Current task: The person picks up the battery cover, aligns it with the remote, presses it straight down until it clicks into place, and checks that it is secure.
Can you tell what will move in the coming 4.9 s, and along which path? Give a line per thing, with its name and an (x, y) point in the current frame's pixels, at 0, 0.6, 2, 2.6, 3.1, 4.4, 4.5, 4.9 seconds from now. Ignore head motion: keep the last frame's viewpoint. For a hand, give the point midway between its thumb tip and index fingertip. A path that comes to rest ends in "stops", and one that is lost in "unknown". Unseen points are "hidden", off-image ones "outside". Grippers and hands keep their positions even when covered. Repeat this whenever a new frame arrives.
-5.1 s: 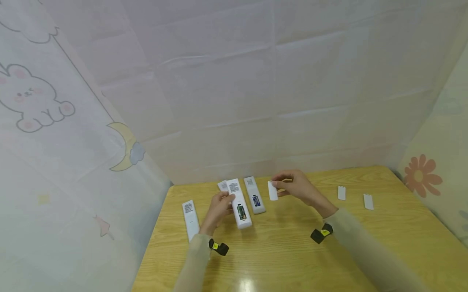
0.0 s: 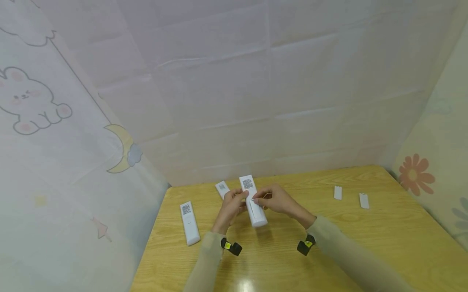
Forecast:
white remote with green batteries: (252, 200) (253, 201) (250, 199) (250, 199) (250, 199) (239, 199) (238, 200) (232, 200)
left hand: (252, 192) (252, 192) (249, 190) (249, 189) (249, 190) (238, 192) (237, 192) (230, 192)
right hand: (260, 201) (257, 203) (256, 203) (256, 203) (257, 204) (255, 212) (254, 212) (249, 213)

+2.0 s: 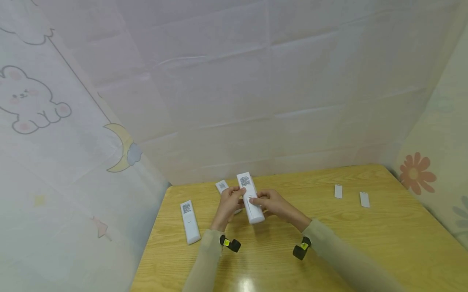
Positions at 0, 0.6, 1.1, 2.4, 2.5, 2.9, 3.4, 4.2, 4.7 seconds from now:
white remote with green batteries: (250, 198) (250, 198) (250, 198) (239, 199) (238, 199) (232, 200) (226, 201) (219, 202) (216, 204)
left hand: (249, 189) (249, 188) (249, 189) (238, 191) (237, 191) (230, 192) (221, 192) (214, 195) (212, 197)
right hand: (256, 202) (256, 202) (257, 203) (255, 211) (254, 211) (249, 212) (243, 213) (235, 214) (233, 216)

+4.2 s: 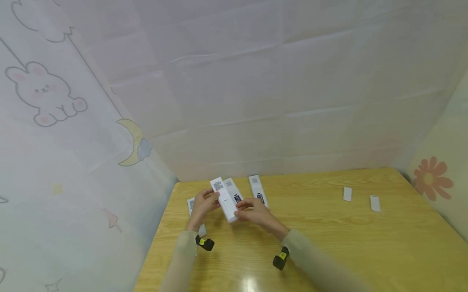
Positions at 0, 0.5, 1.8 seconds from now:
white remote with green batteries: (224, 200) (222, 201) (219, 208)
left hand: (221, 192) (218, 194) (215, 202)
right hand: (240, 212) (238, 214) (232, 220)

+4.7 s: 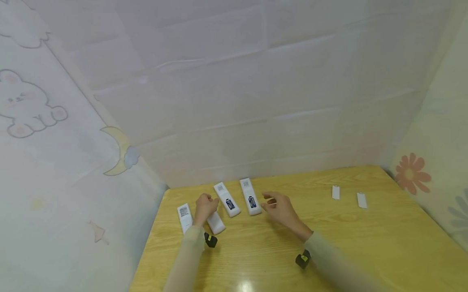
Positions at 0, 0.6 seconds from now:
right hand: (267, 200) (284, 190)

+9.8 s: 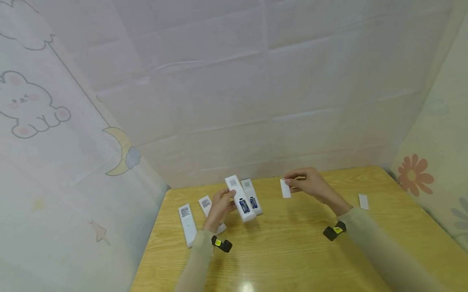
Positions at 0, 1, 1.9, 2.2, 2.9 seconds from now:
white remote with blue batteries: (240, 198) (246, 199) (253, 200) (255, 200) (257, 198)
white battery cover: (285, 188) (276, 192) (270, 196) (267, 196) (264, 200)
left hand: (239, 191) (244, 191) (252, 191) (254, 191) (257, 190)
right hand: (290, 181) (281, 184) (274, 188) (272, 188) (268, 191)

